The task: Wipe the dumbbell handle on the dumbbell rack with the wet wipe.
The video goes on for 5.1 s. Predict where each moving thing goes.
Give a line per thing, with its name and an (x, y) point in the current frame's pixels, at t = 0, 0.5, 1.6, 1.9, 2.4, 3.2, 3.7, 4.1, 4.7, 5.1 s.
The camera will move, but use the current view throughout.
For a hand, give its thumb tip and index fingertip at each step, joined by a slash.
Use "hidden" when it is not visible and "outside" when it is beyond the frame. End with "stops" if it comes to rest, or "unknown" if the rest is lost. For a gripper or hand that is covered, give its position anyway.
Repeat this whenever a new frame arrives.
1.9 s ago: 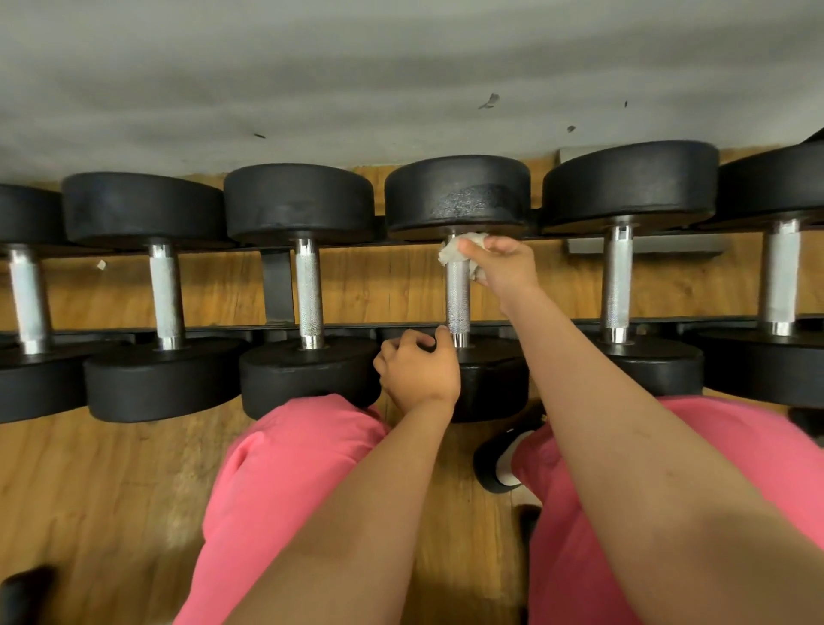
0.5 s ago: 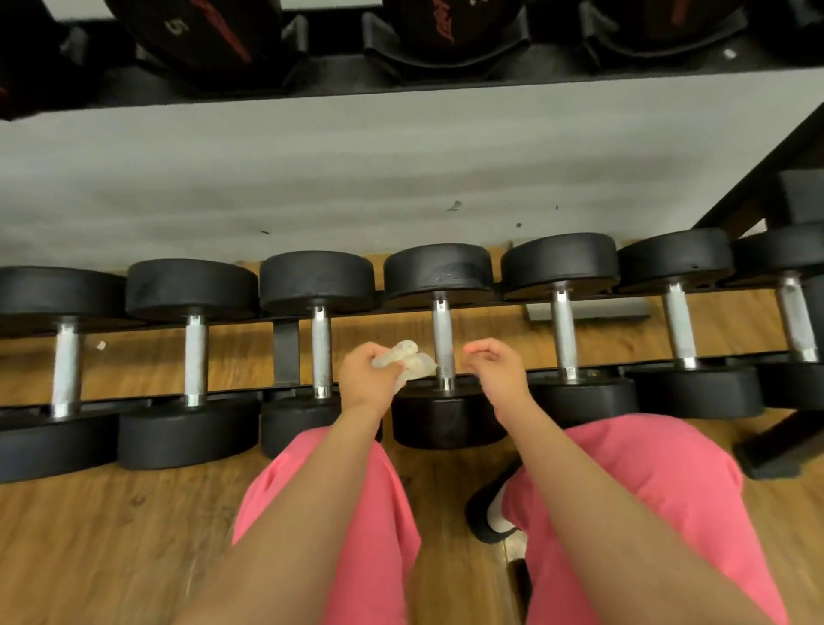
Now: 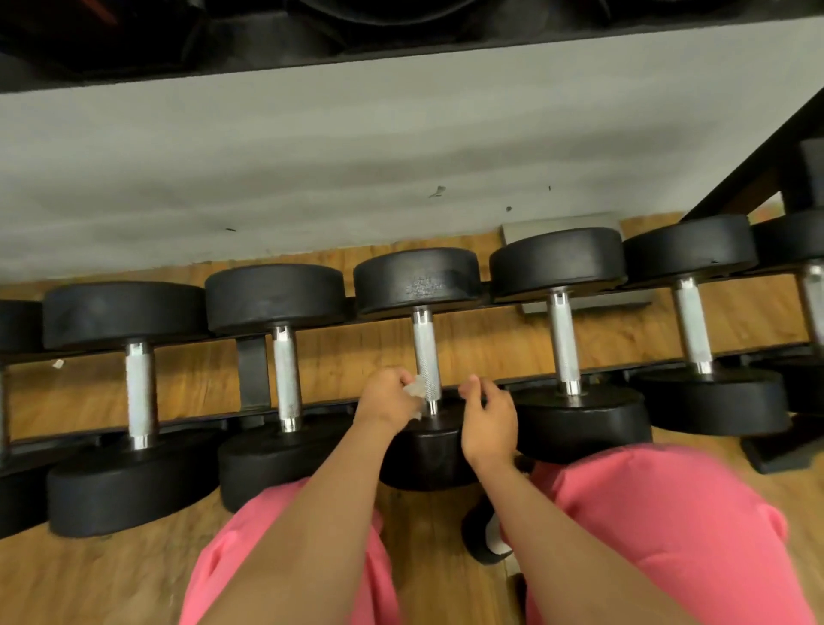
white wet wipe: (416, 389) (419, 396) (424, 401) (417, 397) (421, 394) (420, 379) (420, 361) (423, 374) (416, 344) (417, 335)
left hand: (420, 398)/(415, 392) (418, 411)/(419, 401) (431, 410)/(424, 396) (426, 413)/(418, 400) (434, 399)/(426, 392) (432, 377)/(412, 369) (432, 365)/(417, 357) (432, 371)/(420, 383) (424, 348)/(422, 352) (425, 335)/(414, 334)

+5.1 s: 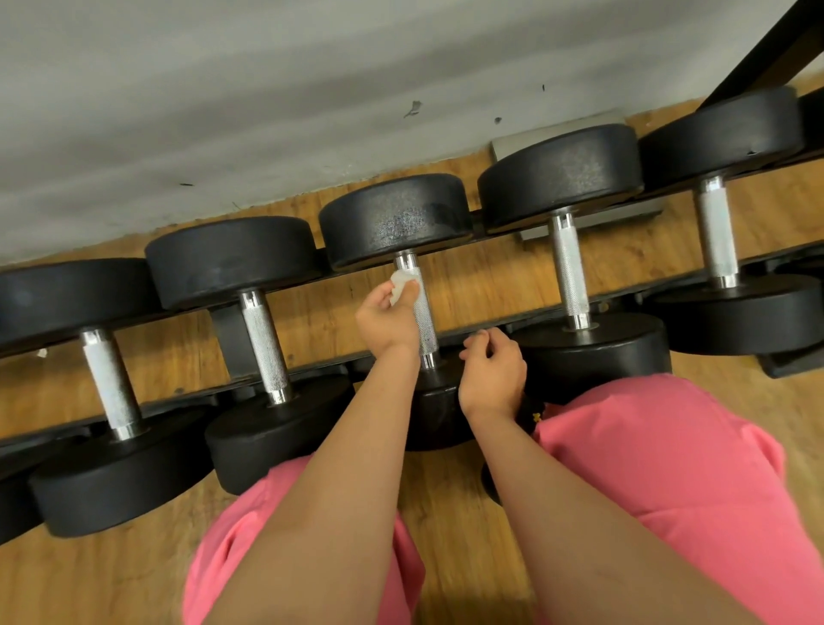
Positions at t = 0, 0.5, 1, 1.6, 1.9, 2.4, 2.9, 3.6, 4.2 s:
white wet wipe: (402, 283) (391, 268) (407, 264) (401, 282) (410, 318) (423, 348) (428, 371) (677, 334) (614, 307)
left hand: (412, 283)/(399, 282) (404, 263)/(401, 267) (412, 265)/(403, 267) (409, 277)/(401, 282) (420, 315)/(405, 310) (434, 358)/(415, 354) (440, 364)/(441, 357) (476, 403)/(482, 395) (577, 307)/(562, 300)
right hand: (483, 334)/(466, 346) (483, 333)/(466, 347) (484, 335)/(467, 347) (483, 336)/(466, 347) (482, 336)/(464, 347) (478, 336)/(462, 347) (424, 350)/(412, 352) (681, 338)/(683, 329) (621, 303)/(623, 308)

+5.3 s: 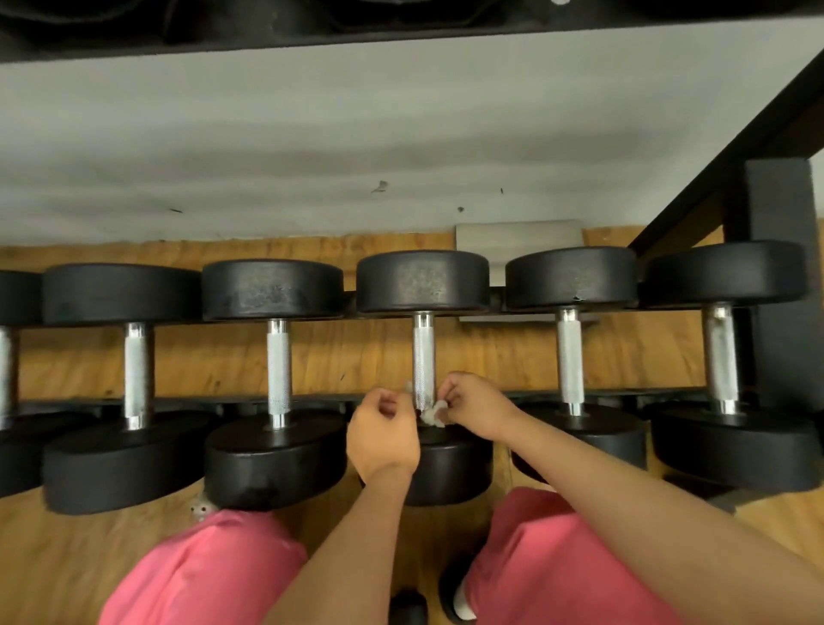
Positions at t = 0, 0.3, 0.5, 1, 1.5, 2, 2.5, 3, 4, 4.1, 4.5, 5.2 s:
white wet wipe: (434, 412) (433, 413) (432, 413) (432, 408) (437, 407) (437, 404) (439, 403) (438, 402) (438, 363) (437, 364) (440, 350) (441, 326)
right hand: (439, 421)/(438, 404) (428, 424)/(431, 400) (423, 424)/(430, 399) (417, 414)/(436, 403) (420, 416)/(435, 399) (423, 421)/(431, 406) (425, 417)/(435, 404) (425, 414)/(434, 400) (422, 369)/(429, 359) (423, 366)/(432, 359) (428, 352)/(437, 348) (428, 323)/(439, 324)

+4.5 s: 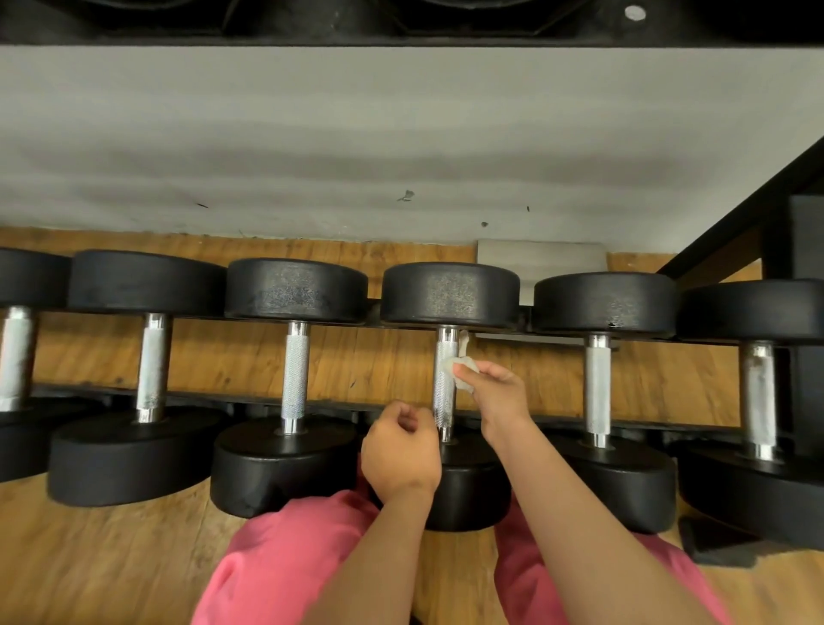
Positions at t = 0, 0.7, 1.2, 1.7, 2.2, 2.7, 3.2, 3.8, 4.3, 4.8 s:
white wet wipe: (462, 367) (465, 343) (465, 340) (465, 353) (458, 393) (457, 422) (446, 437) (429, 422) (424, 433) (436, 431)
left hand: (417, 409)/(424, 422) (417, 409)/(424, 424) (417, 410)/(422, 424) (418, 410)/(423, 426) (416, 408)/(422, 423) (426, 412)/(427, 407) (457, 434)/(450, 424) (417, 423)/(420, 423) (414, 428)/(437, 429) (436, 440)/(432, 416)
right hand: (449, 368)/(459, 364) (452, 338)/(463, 340) (446, 340)/(455, 340) (450, 355)/(458, 354) (440, 400)/(454, 393) (445, 434)/(452, 430) (444, 448)/(454, 431) (495, 420)/(480, 414) (486, 413)/(474, 424) (492, 416)/(480, 426)

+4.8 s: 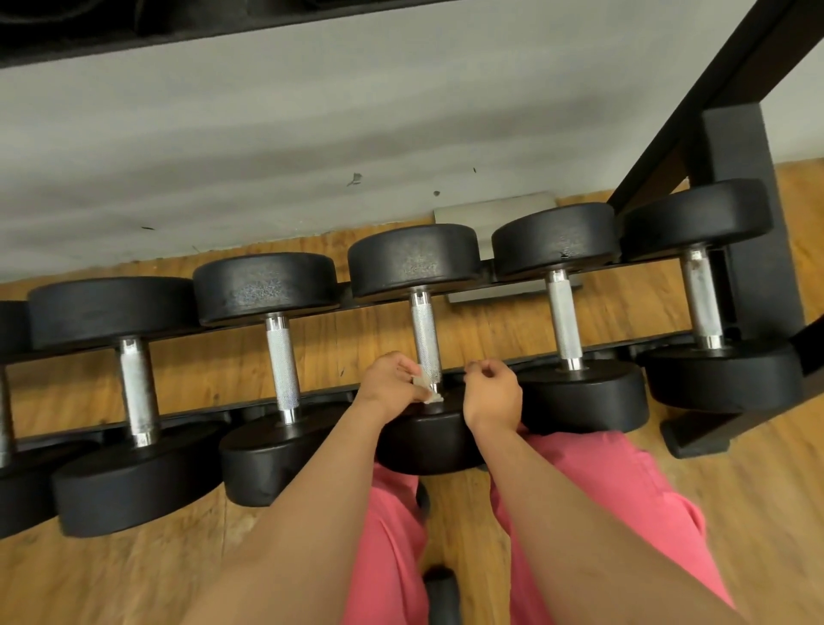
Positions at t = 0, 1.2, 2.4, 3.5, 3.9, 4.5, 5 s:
white wet wipe: (427, 389) (422, 382) (418, 380) (422, 362) (437, 392) (427, 361) (427, 389)
left hand: (429, 397)/(421, 377) (442, 398)/(435, 380) (440, 384)/(423, 381) (439, 374)/(415, 359) (439, 382)/(430, 380) (429, 355)/(425, 356) (431, 388)/(423, 380)

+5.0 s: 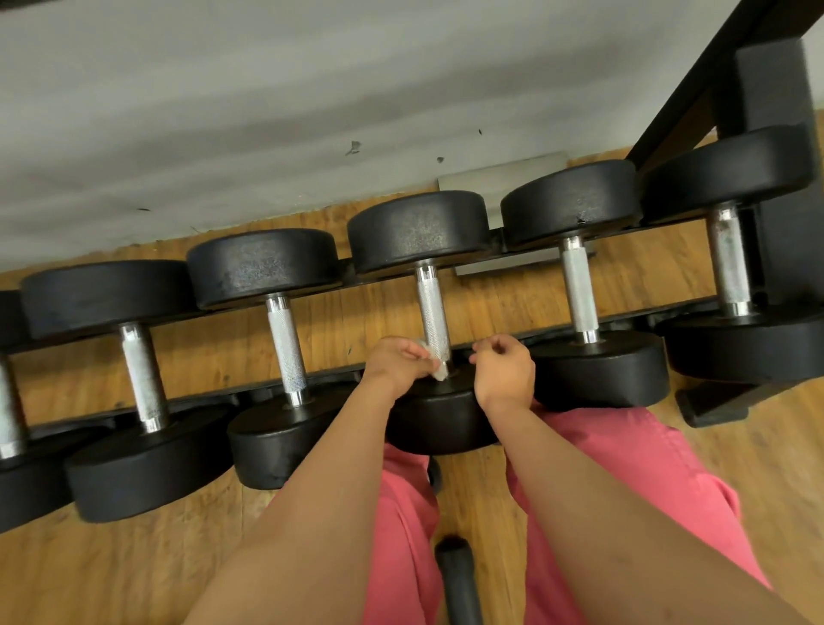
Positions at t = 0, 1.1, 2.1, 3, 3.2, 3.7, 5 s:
white wet wipe: (436, 366) (431, 342) (439, 349) (425, 328) (426, 341) (430, 324) (423, 296)
left hand: (441, 365)/(432, 357) (430, 337)/(422, 328) (437, 340)/(430, 337) (429, 326)/(421, 323) (424, 335)/(420, 329) (423, 325)/(427, 317) (430, 293)/(424, 295)

